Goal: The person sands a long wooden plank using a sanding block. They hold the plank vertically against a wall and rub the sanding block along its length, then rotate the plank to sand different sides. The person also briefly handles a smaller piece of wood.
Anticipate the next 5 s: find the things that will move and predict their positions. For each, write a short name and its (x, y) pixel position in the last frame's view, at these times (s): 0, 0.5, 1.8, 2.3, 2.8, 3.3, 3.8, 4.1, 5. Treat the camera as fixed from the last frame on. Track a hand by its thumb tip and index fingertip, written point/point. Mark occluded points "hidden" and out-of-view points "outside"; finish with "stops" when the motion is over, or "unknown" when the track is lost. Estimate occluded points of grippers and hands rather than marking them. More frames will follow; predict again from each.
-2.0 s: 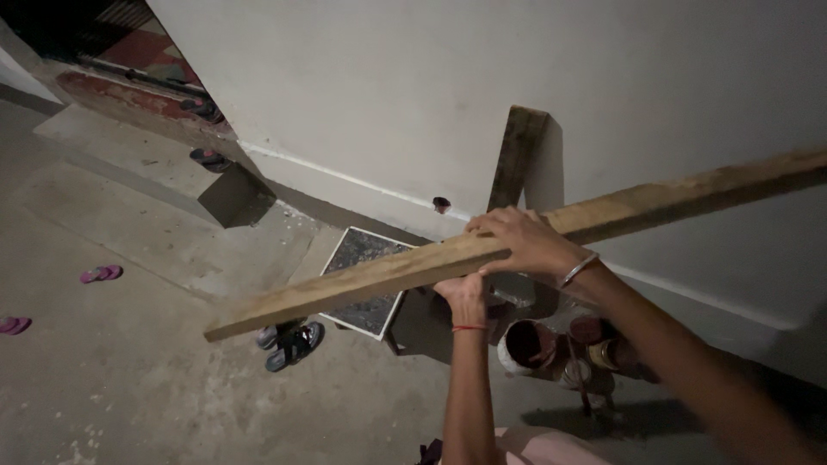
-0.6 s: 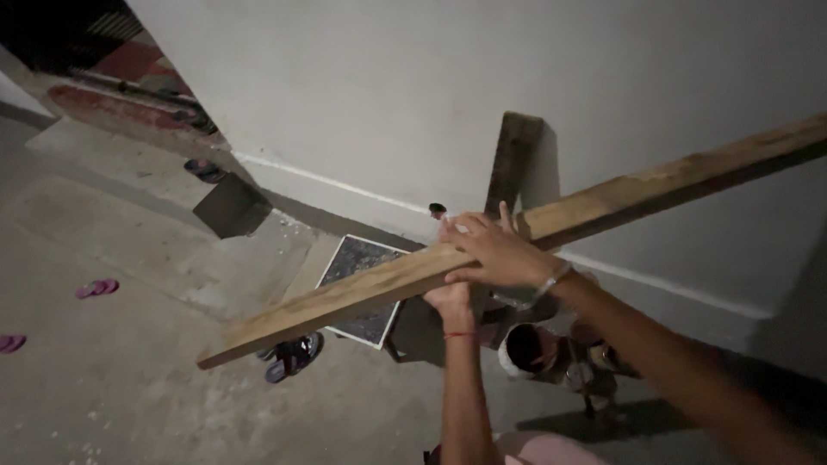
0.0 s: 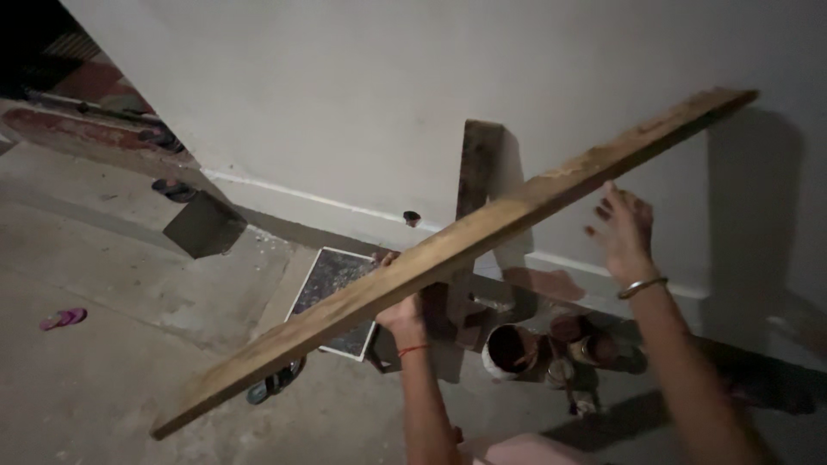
long light wooden plank: (455, 248) (442, 263) (501, 251) (526, 240) (525, 211) (502, 197) (501, 218) (485, 244) (476, 255)
left hand: (364, 284)/(380, 258) (337, 313)/(342, 297) (363, 315)/(366, 302) (391, 299)/(392, 288) (433, 296)/(452, 282) (399, 256)/(412, 256) (492, 122)/(508, 122) (478, 158)/(485, 176) (471, 182)/(477, 195)
right hand: (603, 188)/(615, 188) (584, 175)/(572, 167) (628, 159)/(628, 157) (664, 140)/(655, 131) (630, 111)/(629, 106) (505, 140)/(512, 137) (492, 195)/(507, 190) (476, 222)/(490, 213) (504, 220)/(509, 203)

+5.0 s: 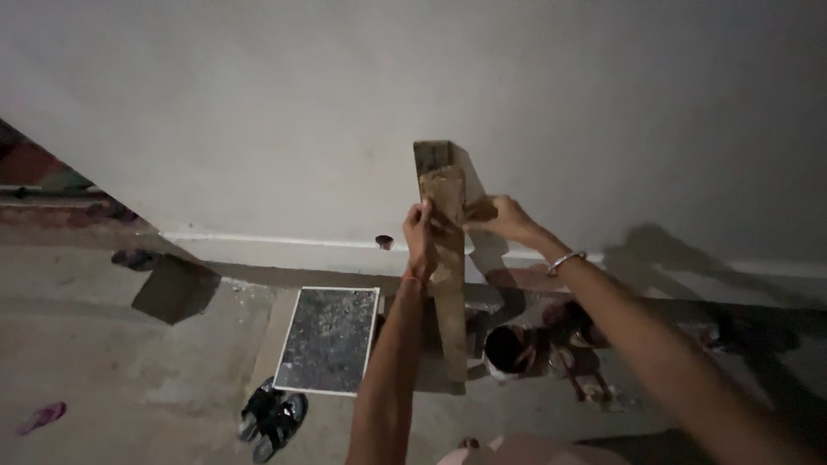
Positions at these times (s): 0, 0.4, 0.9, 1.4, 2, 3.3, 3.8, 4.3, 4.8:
long light wooden plank: (447, 269) (454, 265) (486, 260) (502, 263) (499, 270) (472, 287) (476, 300) (477, 274) (466, 256)
shorter dark wooden plank: (429, 158) (429, 158) (429, 158) (457, 205) (450, 239) (400, 335) (413, 322) (412, 321) (415, 316)
left hand: (428, 201)/(437, 212) (439, 195)/(448, 202) (450, 186)/(421, 185) (474, 170)/(426, 176) (447, 196)/(417, 193) (415, 284)/(382, 240) (414, 280)/(381, 233) (395, 263)/(381, 240) (417, 275)/(383, 231)
right hand: (466, 230)/(468, 214) (463, 184)/(466, 151) (513, 174)/(512, 155) (538, 198)/(537, 167) (503, 214)/(535, 175) (462, 218)/(499, 178) (463, 253)/(479, 209) (459, 228)/(467, 180) (445, 219)/(457, 168)

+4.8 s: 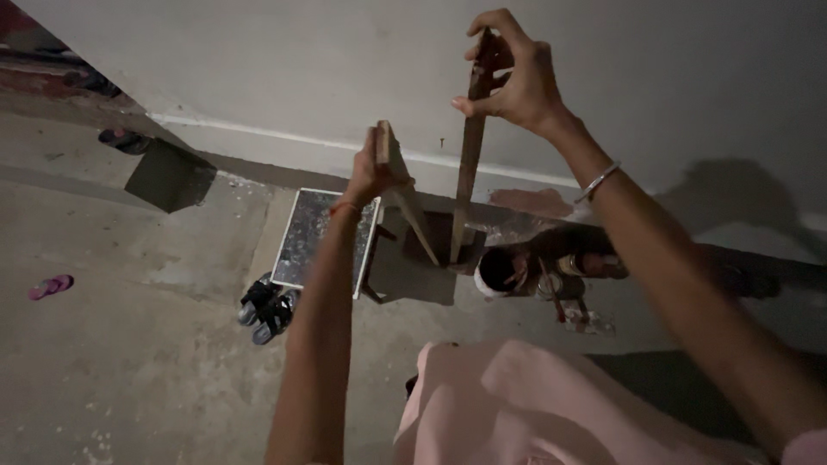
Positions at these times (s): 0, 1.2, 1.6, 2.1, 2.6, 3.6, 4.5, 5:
long light wooden plank: (470, 149) (452, 137) (459, 113) (444, 112) (441, 112) (524, 112) (494, 84) (458, 149)
shorter dark wooden plank: (408, 200) (438, 202) (453, 162) (441, 169) (430, 193) (475, 190) (450, 190) (435, 189)
left hand: (412, 179)/(382, 126) (472, 195)/(441, 137) (496, 170)/(440, 124) (464, 148)/(428, 127) (460, 138)/(419, 129) (485, 117)/(450, 79) (522, 101)/(479, 79) (473, 98)/(470, 76)
right hand: (453, 103)/(476, 39) (452, 104)/(451, 38) (470, 91)/(446, 36) (431, 108)/(445, 28) (441, 142)/(460, 94) (522, 130)/(542, 113) (471, 126)/(488, 101) (469, 125)/(484, 87)

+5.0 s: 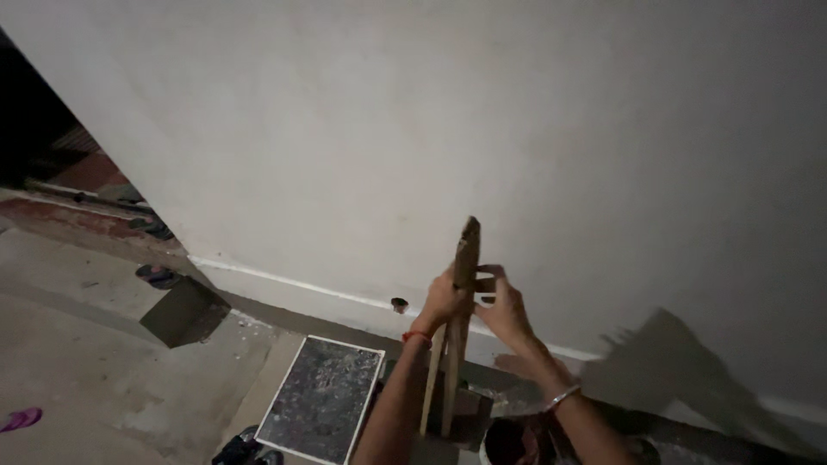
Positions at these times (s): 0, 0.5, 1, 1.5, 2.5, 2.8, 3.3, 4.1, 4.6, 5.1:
long light wooden plank: (457, 323) (456, 324) (441, 335) (437, 337) (439, 339) (445, 333) (444, 333) (452, 333) (449, 329) (454, 333)
shorter dark wooden plank: (435, 362) (424, 367) (413, 369) (410, 375) (413, 377) (414, 377) (415, 370) (420, 369) (415, 369) (423, 370)
left hand: (470, 279)/(467, 259) (467, 290)/(463, 285) (439, 287)/(447, 285) (436, 284)/(442, 289) (441, 283)/(446, 293) (442, 284)/(445, 293) (443, 285)/(448, 289) (449, 286)/(449, 286) (441, 286)/(440, 276) (456, 288)/(459, 294)
right hand: (467, 304)/(479, 272) (468, 291)/(493, 243) (430, 265)/(437, 229) (416, 263)/(423, 244) (427, 238)/(430, 241) (438, 225)/(446, 212) (451, 234)/(446, 237) (451, 239)/(458, 245) (466, 219)/(467, 215) (466, 239)/(470, 236)

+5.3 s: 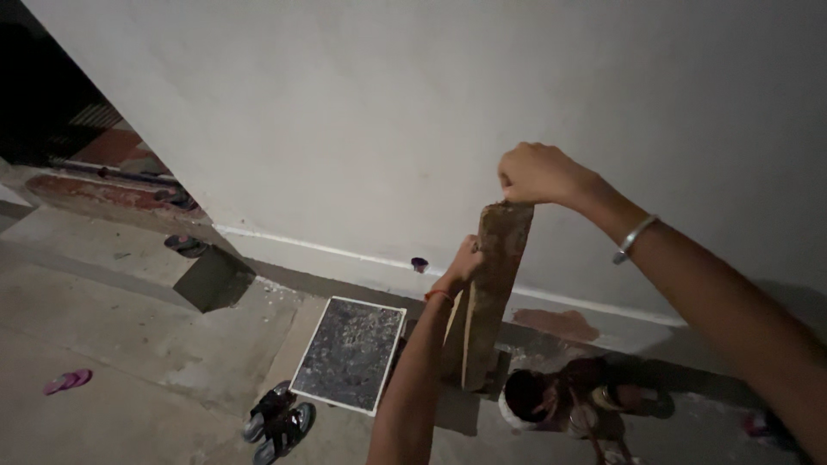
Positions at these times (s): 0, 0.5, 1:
right hand: (514, 191)/(515, 191) (503, 202)/(511, 203) (497, 196)/(500, 203)

